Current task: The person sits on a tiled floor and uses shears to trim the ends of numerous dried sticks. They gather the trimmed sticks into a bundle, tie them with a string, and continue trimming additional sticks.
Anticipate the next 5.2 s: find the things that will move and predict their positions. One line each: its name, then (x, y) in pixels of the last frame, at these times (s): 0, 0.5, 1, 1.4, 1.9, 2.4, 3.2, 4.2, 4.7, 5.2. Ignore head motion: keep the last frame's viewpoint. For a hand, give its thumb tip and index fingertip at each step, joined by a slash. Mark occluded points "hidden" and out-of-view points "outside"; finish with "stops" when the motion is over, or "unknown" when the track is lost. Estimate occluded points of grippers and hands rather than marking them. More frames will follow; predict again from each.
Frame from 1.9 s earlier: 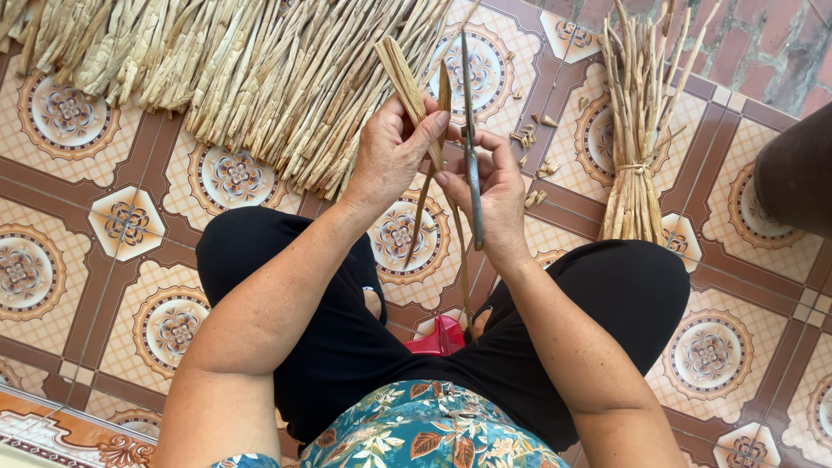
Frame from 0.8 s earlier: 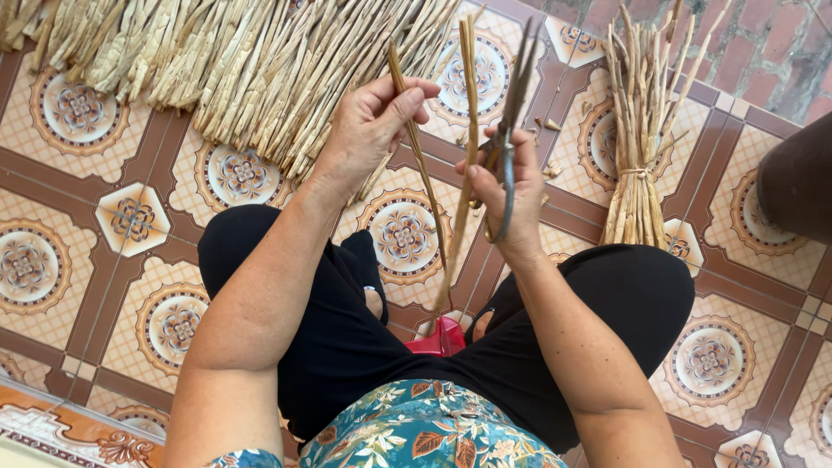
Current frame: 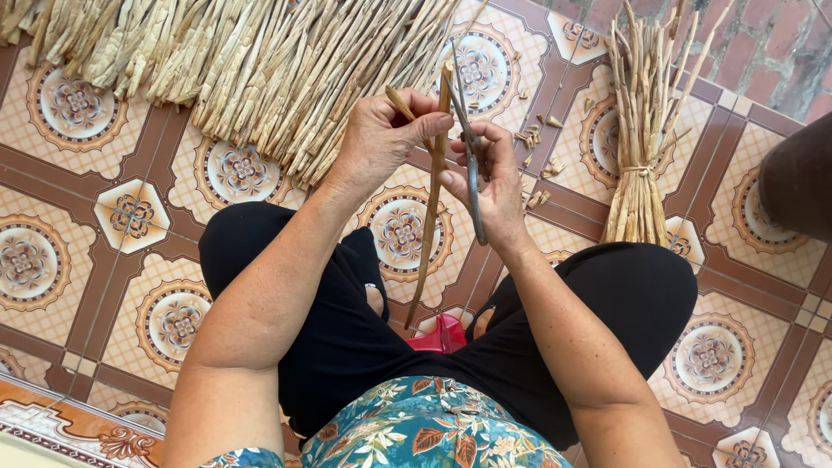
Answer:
large metal shears: (469, 140) (468, 145) (469, 146) (468, 145) (465, 142) (563, 119) (818, 120) (749, 101) (720, 84) (659, 102)
slim dried stick: (426, 140) (420, 120) (414, 118) (413, 120) (407, 118) (447, 126) (627, 123) (633, 136) stops
long flat dried stick: (434, 195) (438, 203) (436, 204) (436, 210) (433, 209) (441, 121) (579, 122) (561, 181) stops
tapered dried stick: hidden hidden hidden hidden hidden hidden hidden (410, 113) (456, 87) (520, 118)
left hand: (444, 121)/(443, 116) (450, 129)/(454, 128) (453, 130)/(455, 131) (455, 128)/(454, 136) (451, 127)/(449, 132) (425, 111)/(423, 105) (542, 206)/(550, 201) (377, 181)/(370, 174) (450, 140)/(447, 127) (520, 100)/(530, 86)
right hand: (440, 176)/(470, 128) (439, 178)/(466, 132) (439, 177)/(467, 138) (441, 177)/(467, 145) (438, 176)/(460, 143) (535, 125)/(546, 110) (788, 130)/(777, 120) (718, 113)/(715, 106) (693, 90)/(689, 86) (625, 111)/(639, 91)

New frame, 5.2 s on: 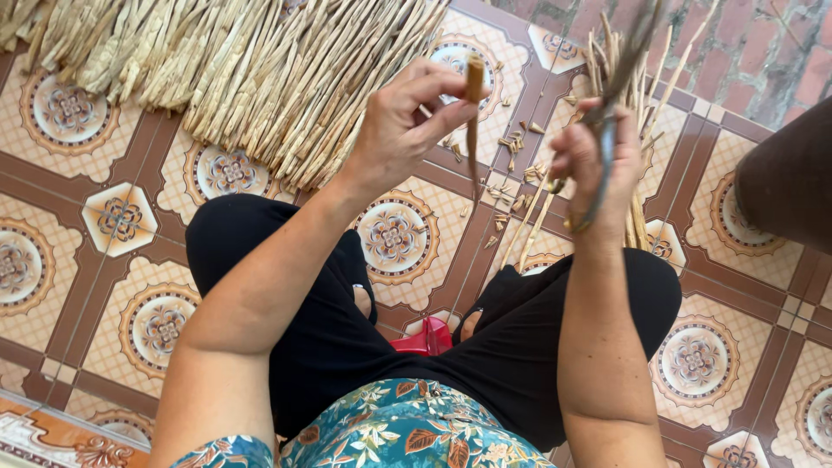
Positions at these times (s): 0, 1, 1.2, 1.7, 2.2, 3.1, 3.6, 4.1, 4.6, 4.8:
large metal shears: (603, 114) (483, 150) (481, 151) (480, 151) (484, 151) (822, 150) (750, 135) (723, 108) (615, 119) (527, 144)
tapered dried stick: (473, 127) (467, 168) (466, 176) (458, 204) (454, 196) (545, 176) hidden hidden hidden hidden
flat brown dried stick: hidden hidden hidden hidden hidden hidden (387, 126) (416, 115) (487, 117) (469, 160)
left hand: (472, 110)/(481, 98) (464, 132)/(464, 116) (460, 136)/(462, 128) (461, 136)/(464, 132) (458, 129)/(457, 126) (504, 274)/(524, 265) (357, 180)/(352, 172) (404, 173)/(390, 167) (467, 82)/(478, 66) (449, 109)/(452, 94)
right hand: (573, 122)/(586, 104) (450, 181)/(488, 133) (446, 184)/(486, 134) (443, 187)/(481, 141) (455, 181)/(477, 145) (808, 184)/(791, 148) (741, 161)/(717, 141) (704, 121)/(685, 111) (588, 126)/(595, 102) (491, 167)/(514, 124)

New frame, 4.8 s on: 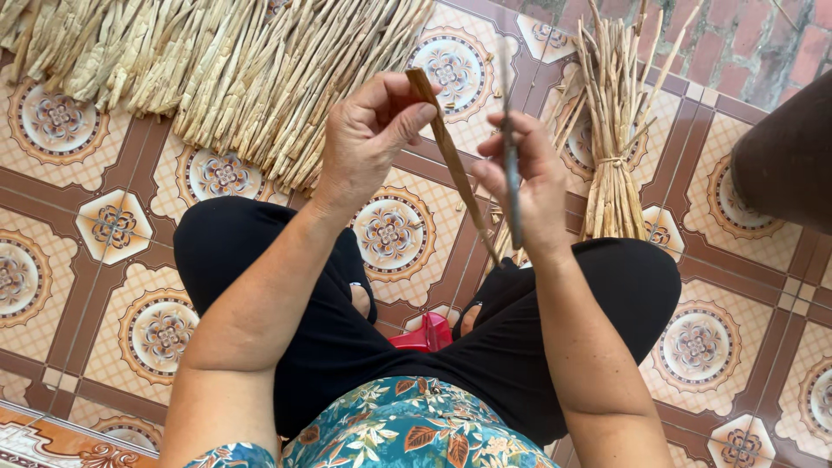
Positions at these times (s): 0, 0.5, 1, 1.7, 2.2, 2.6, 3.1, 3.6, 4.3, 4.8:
large metal shears: (510, 140) (464, 149) (464, 145) (702, 85) (711, 93) (630, 88) (601, 76) (607, 71) (488, 134) (479, 135)
flat brown dried stick: (452, 159) (437, 146) (437, 153) (491, 101) hidden hidden hidden hidden hidden hidden
grooved dried stick: hidden hidden hidden hidden hidden (363, 121) (395, 109) (443, 112) (446, 159) (458, 176)
left hand: (430, 110)/(433, 95) (432, 126)/(438, 119) (432, 125)/(438, 120) (515, 178)/(517, 173) (454, 222)/(460, 219) (342, 176)/(332, 165) (384, 170)/(372, 159) (433, 117)/(451, 116) (442, 117)/(459, 98) (461, 133)/(468, 124)
right hand: (475, 165)/(496, 122) (431, 188)/(456, 130) (436, 190)/(454, 143) (681, 116)/(676, 85) (689, 123)/(680, 100) (608, 111)/(609, 96) (577, 94)/(581, 79) (581, 93)/(587, 70) (456, 178)/(478, 118) (446, 183)/(476, 119)

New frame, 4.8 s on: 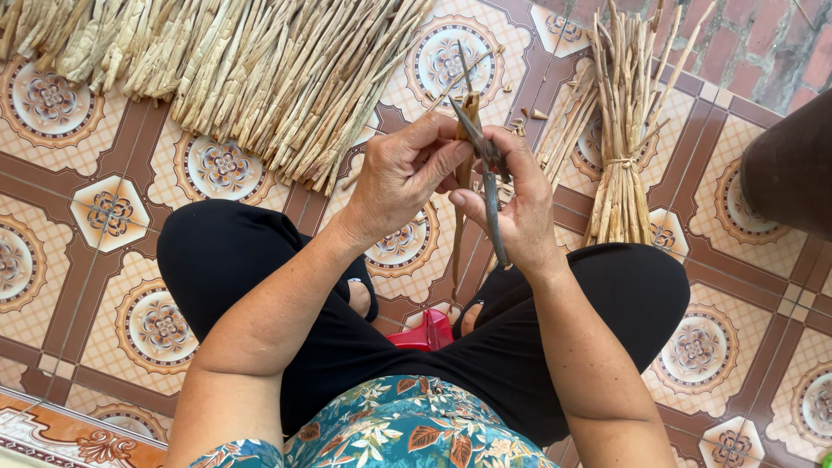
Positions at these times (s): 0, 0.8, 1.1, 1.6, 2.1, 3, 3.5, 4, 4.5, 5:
large metal shears: (485, 149) (482, 150) (519, 133) (731, 107) (790, 121) (650, 91) (517, 144) (492, 156) (486, 163) (481, 167)
grooved dried stick: (462, 189) (463, 196) (455, 174) (539, 144) hidden hidden hidden hidden hidden hidden
thin tan dried stick: (439, 99) (439, 99) (439, 99) (439, 99) (439, 99) (479, 67) (471, 192) (465, 197) (460, 197) (461, 203)
left hand: (467, 150)/(474, 140) (465, 148)/(467, 143) (462, 147)/(465, 130) (523, 220)/(540, 213) (476, 194)/(487, 187) (471, 95)/(484, 93) (458, 134)/(467, 104) (458, 151)/(456, 126) (459, 156)/(451, 144) (459, 160)/(451, 147)
right hand: (449, 197)/(483, 131) (451, 193)/(475, 147) (493, 155)/(499, 125) (712, 135)/(704, 106) (755, 151)/(742, 131) (619, 105)/(628, 87) (478, 185)/(502, 126) (453, 205)/(490, 140) (449, 220)/(483, 145) (443, 216)/(476, 153)

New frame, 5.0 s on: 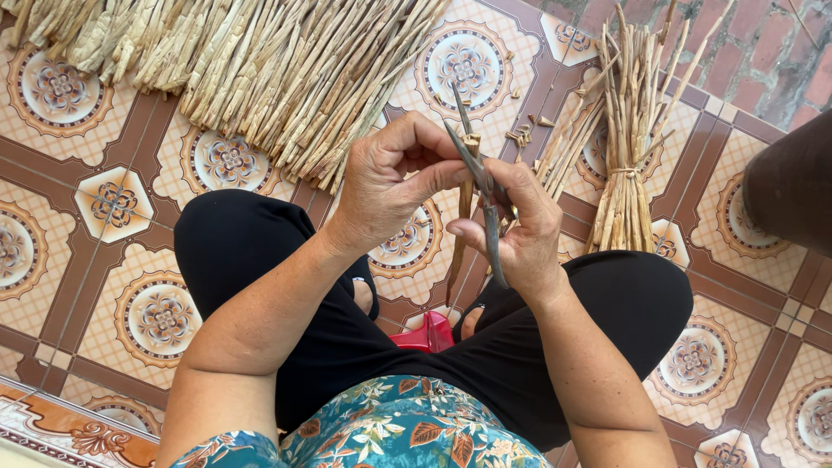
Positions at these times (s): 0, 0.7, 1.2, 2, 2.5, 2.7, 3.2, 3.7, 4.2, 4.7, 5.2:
large metal shears: (482, 179) (479, 168) (480, 171) (636, 117) (770, 142) (760, 141) (706, 118) (682, 89) (566, 132) (502, 152) (492, 153)
thin tan dried stick: (463, 214) (447, 213) (457, 215) (479, 143) (540, 193) hidden hidden hidden hidden hidden hidden
crooked dried stick: hidden hidden hidden hidden hidden hidden (367, 110) (414, 80) (464, 158) (460, 183) (469, 194)
left hand: (461, 172)/(454, 160) (458, 155)/(447, 145) (459, 165)/(457, 148) (502, 193)/(520, 185) (497, 269)/(508, 267) (447, 188)/(446, 190) (337, 168)/(328, 161) (421, 110)/(420, 99) (471, 126)/(483, 100) (469, 146)/(476, 129) (474, 149)/(472, 142)
right hand: (444, 225)/(477, 166) (452, 206)/(465, 168) (448, 219)/(470, 164) (633, 136)/(606, 120) (759, 174)/(735, 145) (744, 178)/(718, 150) (693, 153)/(667, 132) (660, 112)/(642, 95) (532, 158)/(538, 121) (464, 198)/(498, 138) (453, 203)/(498, 139)

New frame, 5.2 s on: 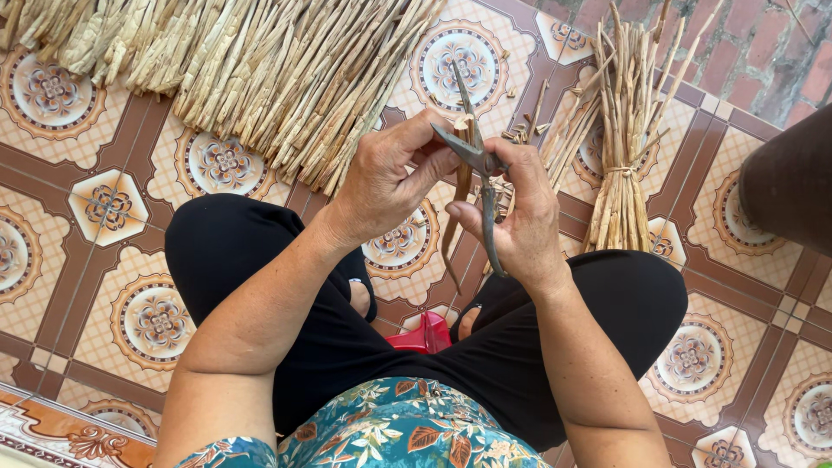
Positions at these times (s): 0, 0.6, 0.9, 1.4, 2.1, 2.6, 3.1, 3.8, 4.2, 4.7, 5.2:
large metal shears: (481, 159) (479, 162) (479, 161) (583, 132) (764, 142) (731, 116) (699, 89) (513, 161) (492, 167) stops
crooked dried stick: (458, 202) (448, 229) (446, 227) (448, 134) hidden hidden hidden hidden hidden hidden hidden
rough-ended dried stick: hidden hidden hidden hidden hidden (368, 107) (412, 104) (473, 170) (473, 189) (466, 192) (451, 212)
left hand: (462, 156)/(460, 150) (462, 156)/(470, 146) (459, 150)/(459, 149) (456, 134)/(457, 129) (443, 184)/(445, 177) (342, 166)/(331, 159) (416, 151)/(408, 135) (467, 156)/(481, 129) (470, 166)/(473, 136) (469, 164)/(468, 143) (471, 172)/(463, 154)
right hand: (443, 209)/(487, 145) (440, 215)/(481, 157) (448, 211)/(478, 162) (569, 157)/(557, 137) (761, 177)/(719, 152) (722, 151)/(685, 137) (683, 107)/(658, 95) (478, 204)/(503, 144) (458, 206)/(492, 151) (453, 213)/(495, 150) (454, 209)/(489, 156)

